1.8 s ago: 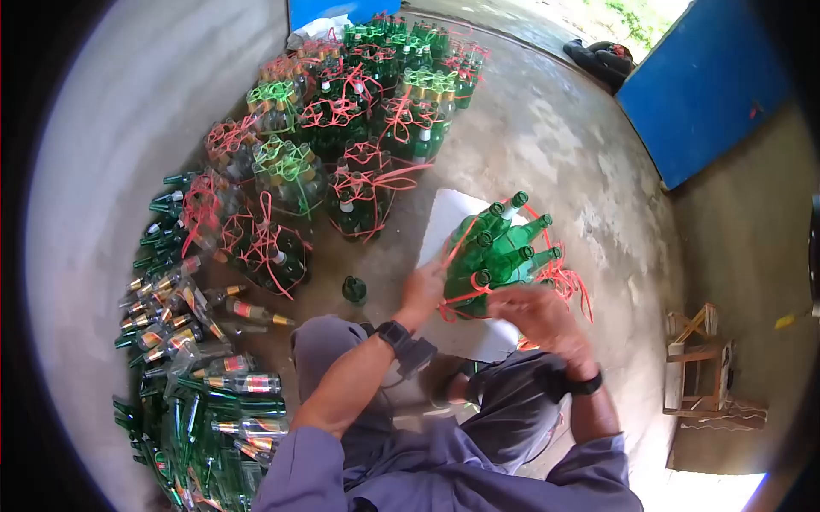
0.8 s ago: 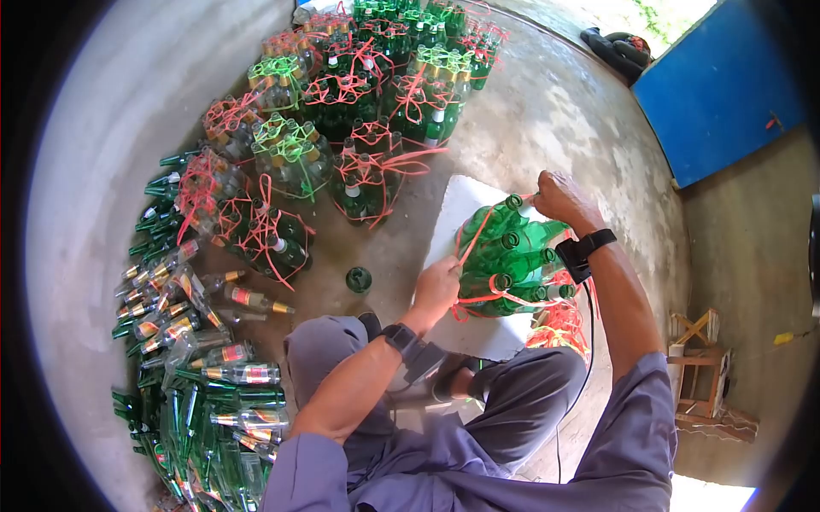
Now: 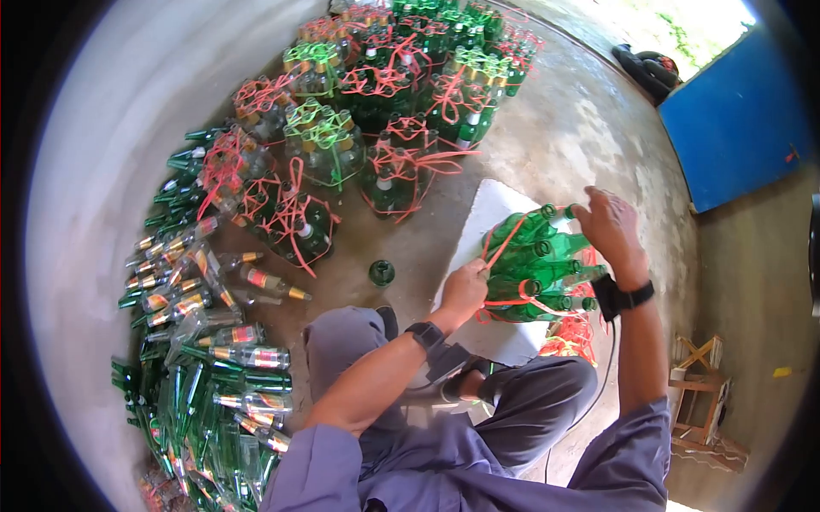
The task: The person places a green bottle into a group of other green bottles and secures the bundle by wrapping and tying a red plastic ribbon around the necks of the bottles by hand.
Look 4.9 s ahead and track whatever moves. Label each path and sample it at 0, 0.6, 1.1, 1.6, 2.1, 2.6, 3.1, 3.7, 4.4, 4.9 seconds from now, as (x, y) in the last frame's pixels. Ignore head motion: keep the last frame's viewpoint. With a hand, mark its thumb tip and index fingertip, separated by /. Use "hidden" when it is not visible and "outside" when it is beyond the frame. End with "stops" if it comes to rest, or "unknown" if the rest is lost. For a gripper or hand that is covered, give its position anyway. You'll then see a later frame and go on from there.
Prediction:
green glass bottle: (382, 273) (382, 273) (380, 260) (378, 242) (606, 189) (619, 235) (589, 239) (584, 241) stops
red plastic ribbon: (500, 248) (496, 256) (500, 253) (512, 236) (496, 257) stops
left hand: (486, 270)/(489, 272) (482, 281)/(483, 285) (484, 275)/(487, 276) (488, 292)/(485, 278) (484, 274)/(488, 280) stops
right hand: (574, 213)/(588, 206) (383, 273)/(384, 267) (373, 274)/(371, 270) (387, 226)/(395, 219) (705, 171)/(698, 184) (687, 214)/(687, 230) (636, 222)/(643, 231) (615, 240)/(633, 235) (605, 230)/(630, 231) (605, 228)/(626, 230)

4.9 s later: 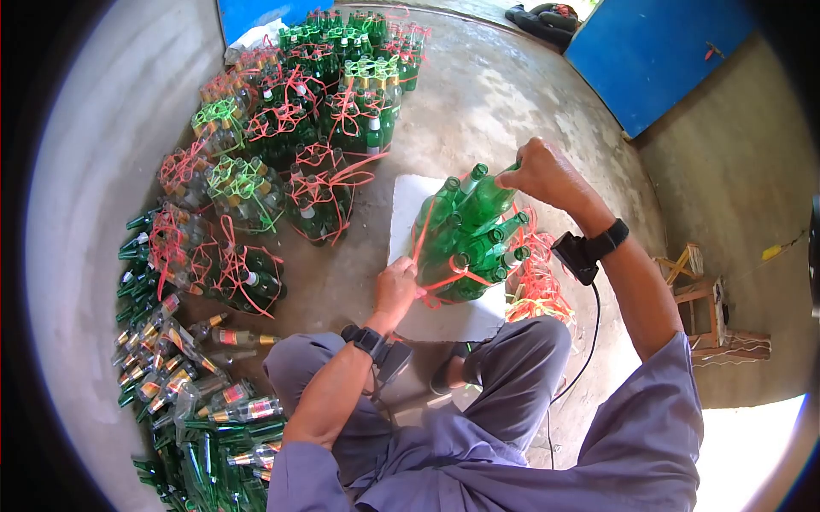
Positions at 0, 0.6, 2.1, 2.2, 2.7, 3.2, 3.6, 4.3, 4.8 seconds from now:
red plastic ribbon: (419, 246) (420, 245) (427, 257) (425, 256) (424, 260) (443, 286) (447, 296) (480, 282) (483, 281)
left hand: (414, 268)/(420, 269) (414, 266)/(420, 272) (422, 273)/(427, 278) (421, 271)/(427, 277) (421, 277)/(427, 285) (441, 305)/(448, 314) (449, 340)/(450, 340) (482, 257)/(476, 255) (479, 255)/(472, 256)
right hand: (502, 179)/(528, 174) (505, 179)/(533, 177) (470, 209)/(489, 210) (473, 206)/(488, 205) (488, 205)/(502, 182) (443, 300)/(445, 303) (450, 292)/(444, 283) (472, 287)/(461, 294) (494, 288)/(493, 294)

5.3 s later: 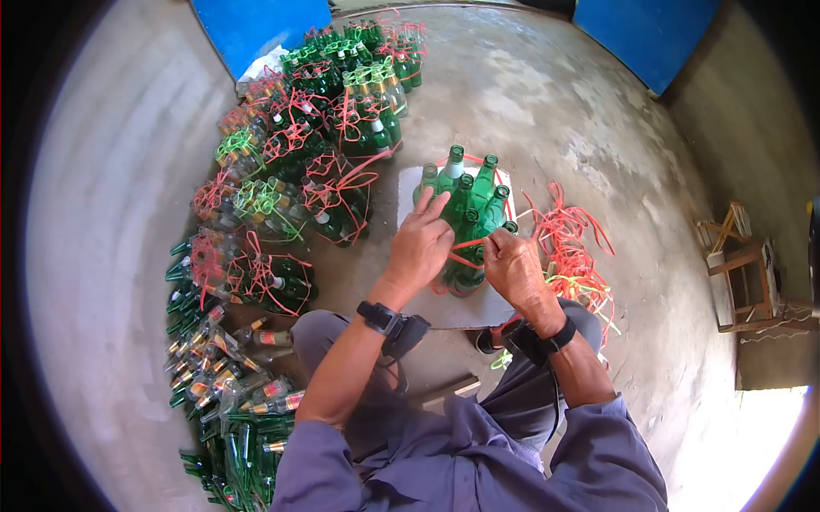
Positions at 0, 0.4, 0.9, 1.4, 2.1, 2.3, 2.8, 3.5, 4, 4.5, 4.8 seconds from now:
red plastic ribbon: (466, 246) (465, 257) (466, 259) (471, 262) (498, 240) (497, 241) (497, 241) (484, 248) stops
left hand: (449, 233)/(444, 236) (449, 233)/(448, 237) (451, 234)/(450, 236) (460, 245)/(467, 236) (483, 254)/(494, 246) (487, 253)/(494, 246) (490, 256)/(487, 242) (465, 247)/(476, 235) (462, 233)/(469, 224) (462, 208)/(473, 200) (466, 200)/(471, 194)
right hand: (486, 241)/(495, 251) (499, 248)/(501, 254) (494, 258)/(493, 263) (488, 252)/(485, 258) (480, 254)/(485, 263) (480, 253)/(485, 266) (478, 251)/(484, 266) (484, 249)/(486, 270) (489, 262)/(487, 269) (490, 253)/(486, 260) (492, 251)/(488, 256)

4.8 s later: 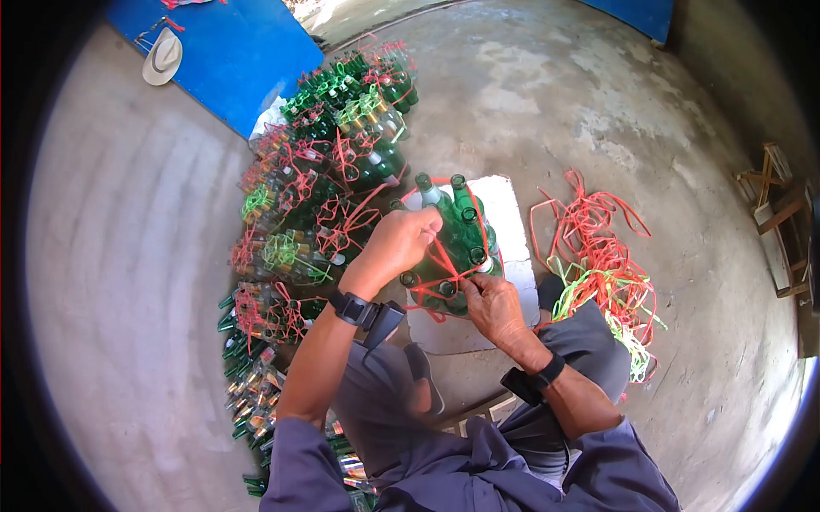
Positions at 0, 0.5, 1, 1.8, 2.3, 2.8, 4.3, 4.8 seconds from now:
red plastic ribbon: (455, 274) (456, 276) (467, 276) (465, 285) (468, 282) (451, 282) (439, 282) (431, 283)
left hand: (428, 235)/(430, 227) (431, 236)/(440, 236) (461, 298)/(462, 261) (457, 296)/(460, 262) (461, 324)/(461, 294) (468, 321)/(479, 311) (478, 309)/(482, 303) (473, 339)/(478, 332)
right hand: (464, 282)/(465, 286) (478, 285)/(477, 297) (479, 295)/(482, 307) (479, 304)/(486, 315) (479, 310)/(484, 318) (478, 325)/(480, 336) (465, 328)/(464, 321) (473, 306)/(467, 305)

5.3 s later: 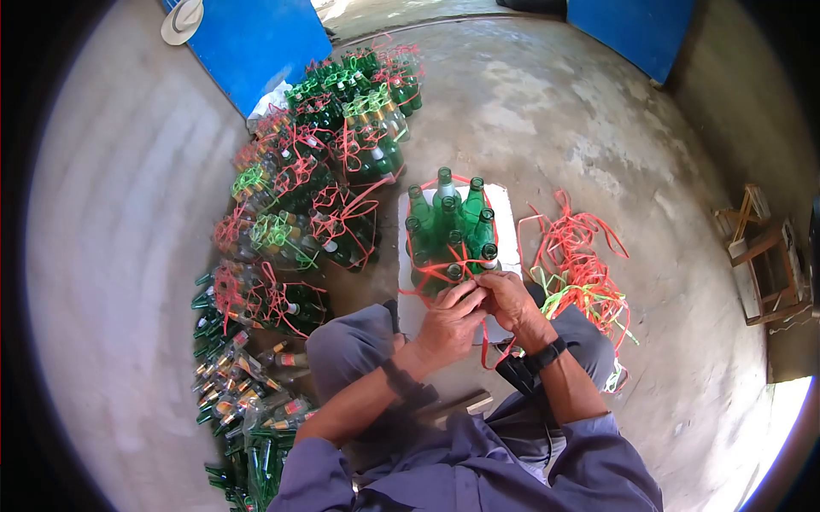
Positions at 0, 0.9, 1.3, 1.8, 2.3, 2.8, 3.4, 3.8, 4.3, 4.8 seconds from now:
red plastic ribbon: (454, 264) (475, 264) (480, 254) (485, 246) (489, 238) (488, 239) (467, 239) (468, 244) (482, 244) (493, 242)
left hand: (476, 322)/(483, 315) (462, 272)/(465, 245) (461, 273)/(465, 245) (462, 271)/(470, 247) (473, 244)/(479, 242) (473, 241)/(478, 237) (442, 236)/(444, 229) (440, 228)/(449, 228) (470, 254)/(476, 231) (466, 258)/(480, 238)
right hand: (478, 276)/(471, 281) (487, 273)/(486, 281) (492, 246)/(500, 248) (497, 238)/(499, 238) (488, 246)/(488, 250) (490, 261)/(489, 255) (482, 238)/(492, 252) (482, 240)/(488, 251) (503, 241)/(511, 244) (510, 241)/(519, 245)

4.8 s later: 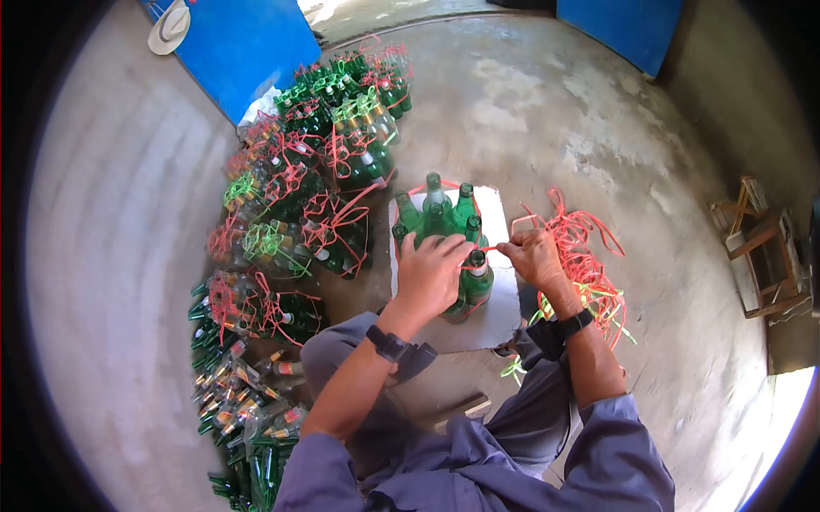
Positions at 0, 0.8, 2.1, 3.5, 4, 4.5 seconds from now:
red plastic ribbon: (483, 250) (496, 249) (470, 229) (462, 255) (460, 255) (465, 248)
left hand: (456, 267)/(469, 247) (486, 266)/(490, 261) (477, 266)/(488, 258) (423, 273)/(424, 249) (425, 247)/(427, 222) (453, 229)/(457, 201)
right hand: (501, 247)/(510, 251) (505, 247)/(516, 253) (475, 210)/(484, 208) (481, 220)/(482, 225) (479, 221)/(481, 226) (475, 220)/(476, 225)

